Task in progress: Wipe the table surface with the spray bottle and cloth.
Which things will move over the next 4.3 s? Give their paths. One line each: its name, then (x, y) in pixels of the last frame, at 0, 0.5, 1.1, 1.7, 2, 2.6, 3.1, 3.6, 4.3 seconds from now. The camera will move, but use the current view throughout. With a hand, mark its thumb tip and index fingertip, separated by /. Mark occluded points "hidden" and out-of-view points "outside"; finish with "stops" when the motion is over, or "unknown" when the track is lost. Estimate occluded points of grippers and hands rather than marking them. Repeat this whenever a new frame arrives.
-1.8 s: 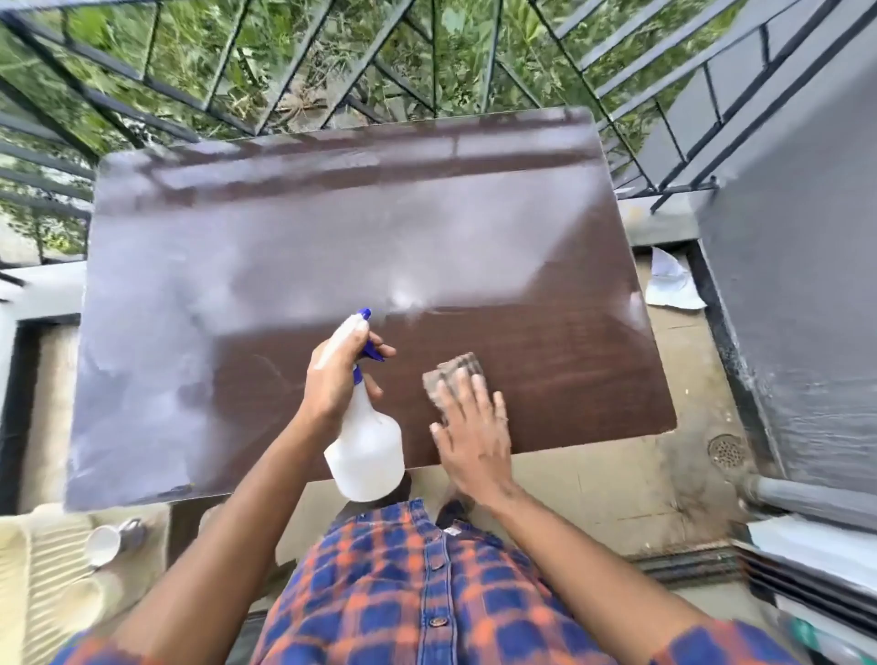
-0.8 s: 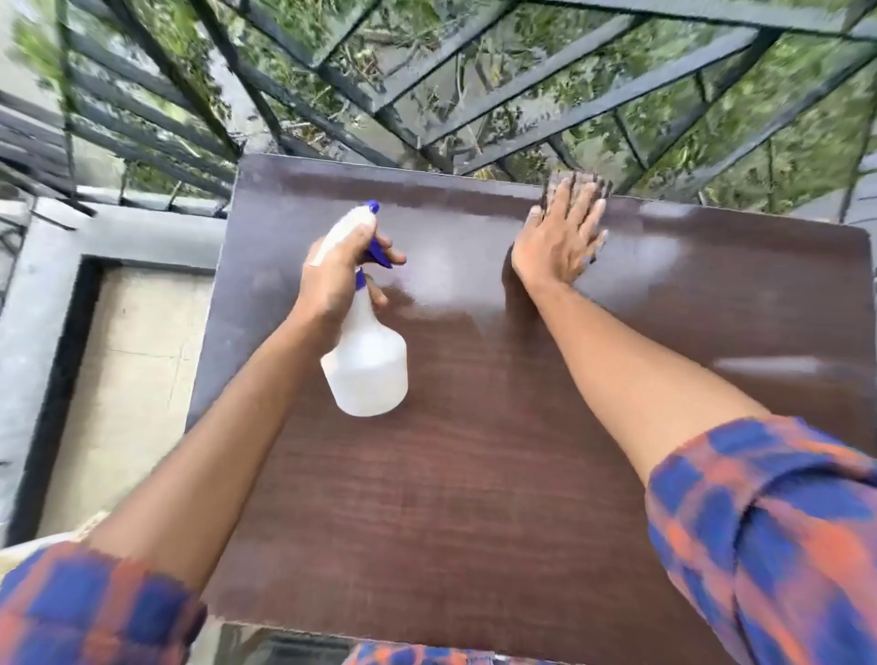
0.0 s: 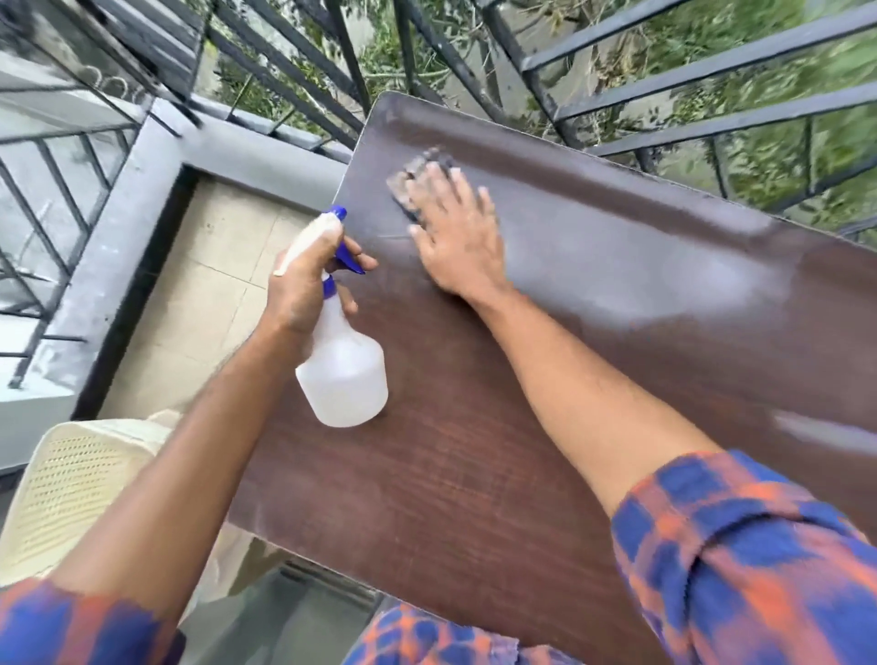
white spray bottle with blue nozzle: (338, 347) (338, 416) (295, 567) (214, 649) (133, 651) (116, 563) (137, 508) (165, 506) (185, 574)
brown checked cloth: (422, 184) (591, 257) (626, 360) (284, 496) (247, 444) (244, 423) (364, 231) (634, 408) (463, 412)
left hand: (336, 224)/(360, 252) (348, 284)/(368, 320) (296, 428)/(321, 456) (222, 525)/(259, 526) (157, 514)/(181, 526) (118, 444)/(156, 466) (146, 392)/(182, 422) (185, 391)/(214, 416) (210, 460)/(235, 480)
right hand: (419, 231)/(417, 183) (537, 280)/(577, 242) (590, 389)/(613, 348) (260, 554)/(260, 496) (246, 497)/(226, 456) (252, 473)/(227, 445) (363, 269)/(356, 222) (580, 412)/(628, 393) (445, 457)/(454, 410)

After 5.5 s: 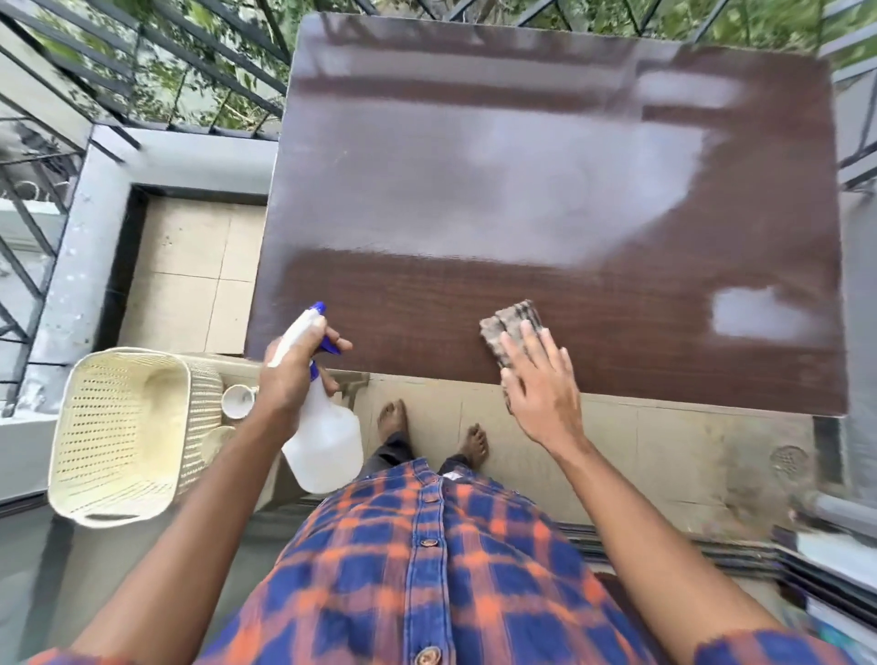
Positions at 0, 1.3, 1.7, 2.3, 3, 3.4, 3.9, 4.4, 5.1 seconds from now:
white spray bottle with blue nozzle: (319, 418) (478, 385) (534, 361) (569, 246) (566, 163) (568, 122) (594, 103) (599, 164) (584, 308)
brown checked cloth: (514, 335) (822, 357) (600, 301) (805, 286) (834, 198) (591, 105) (831, 110) (771, 269) (832, 378)
left hand: (322, 316)/(337, 342) (515, 293)/(517, 324) (580, 275)/(574, 303) (613, 164)/(610, 196) (591, 82)/(595, 111) (599, 38)/(604, 63) (627, 19)/(646, 29) (643, 83)/(643, 112) (648, 223)/(635, 258)
right hand: (509, 374)/(507, 339) (795, 378)/(819, 348) (577, 345)/(585, 309) (758, 298)/(786, 281) (798, 213)/(822, 198) (582, 143)/(571, 121) (808, 134)/(829, 108) (736, 292)/(760, 274) (781, 393)/(811, 374)

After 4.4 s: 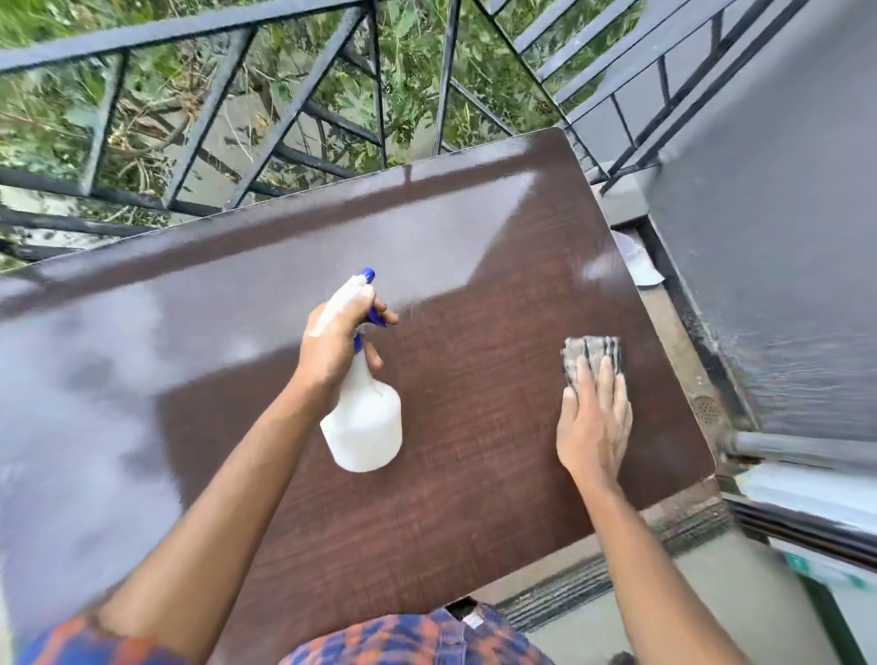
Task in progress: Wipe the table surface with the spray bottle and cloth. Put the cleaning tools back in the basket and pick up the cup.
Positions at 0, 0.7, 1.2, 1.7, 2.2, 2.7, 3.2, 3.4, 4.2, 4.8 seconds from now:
white spray bottle with blue nozzle: (360, 396) (398, 581) outside outside outside outside outside outside outside outside
brown checked cloth: (592, 362) (683, 439) (465, 500) (238, 608) outside outside outside outside outside outside
left hand: (368, 289)/(383, 318) (428, 483)/(437, 512) (283, 662)/outside outside outside outside outside outside outside outside
right hand: (572, 398)/(585, 366) (653, 475)/(669, 441) (451, 575)/(454, 528) outside/(217, 654) outside outside outside outside outside outside

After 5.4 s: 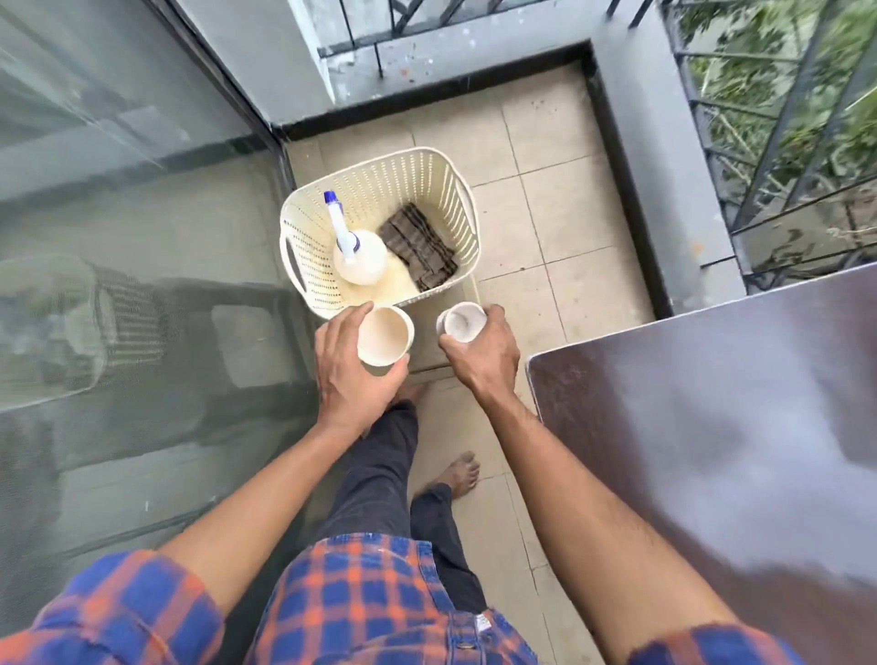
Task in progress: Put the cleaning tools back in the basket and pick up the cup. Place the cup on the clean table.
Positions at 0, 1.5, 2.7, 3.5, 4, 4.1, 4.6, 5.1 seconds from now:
cream cup: (384, 336) outside outside stops
small white mug: (463, 324) outside outside stops
clear drinking glass: (340, 348) (340, 348) (340, 348) (340, 348) (348, 348) (344, 354) (349, 376) (813, 546)
clear drinking glass: hidden hidden hidden (396, 334) (395, 334) (398, 339) (473, 424) outside
left hand: (401, 357)/(367, 308) outside (514, 344)/(525, 344) (359, 387)/(309, 352) (373, 367)/(330, 331) (369, 374)/(327, 336) (382, 402)/(323, 346) (795, 597)/(829, 504)
right hand: (441, 331)/(475, 315) outside (735, 459)/(720, 453) (396, 365)/(427, 319) (376, 361)/(413, 319) (380, 364)/(416, 322) (441, 460)/(494, 384) outside

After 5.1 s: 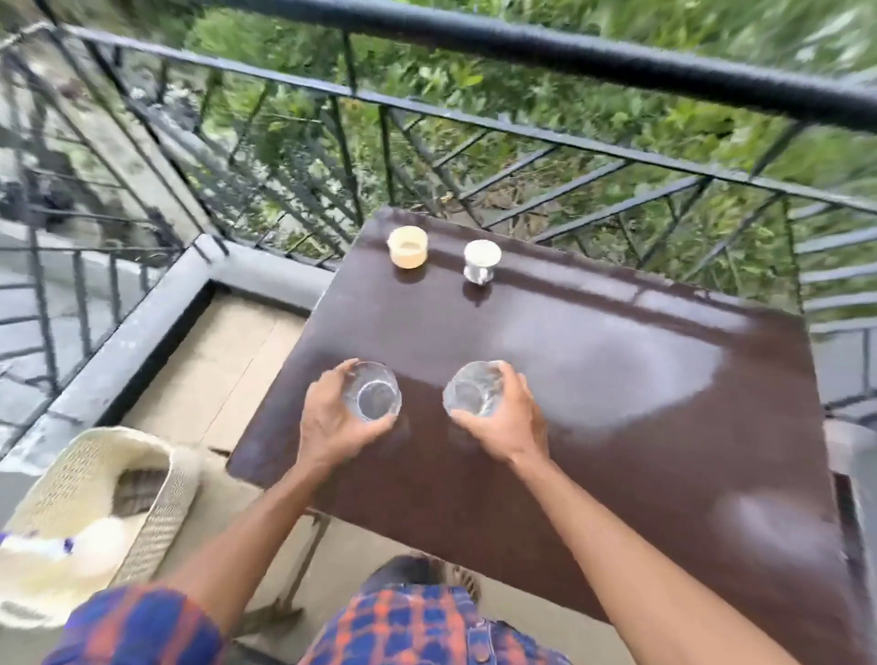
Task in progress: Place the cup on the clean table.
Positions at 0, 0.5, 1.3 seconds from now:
clear drinking glass: (371, 392) (543, 286) (550, 265)
clear drinking glass: (473, 391) (631, 315) (631, 287)
left hand: (398, 418)/(364, 370) (555, 311)/(536, 270) (561, 290)/(537, 244)
right hand: (449, 415)/(484, 371) (603, 323)/(650, 306) (611, 302)/(666, 279)

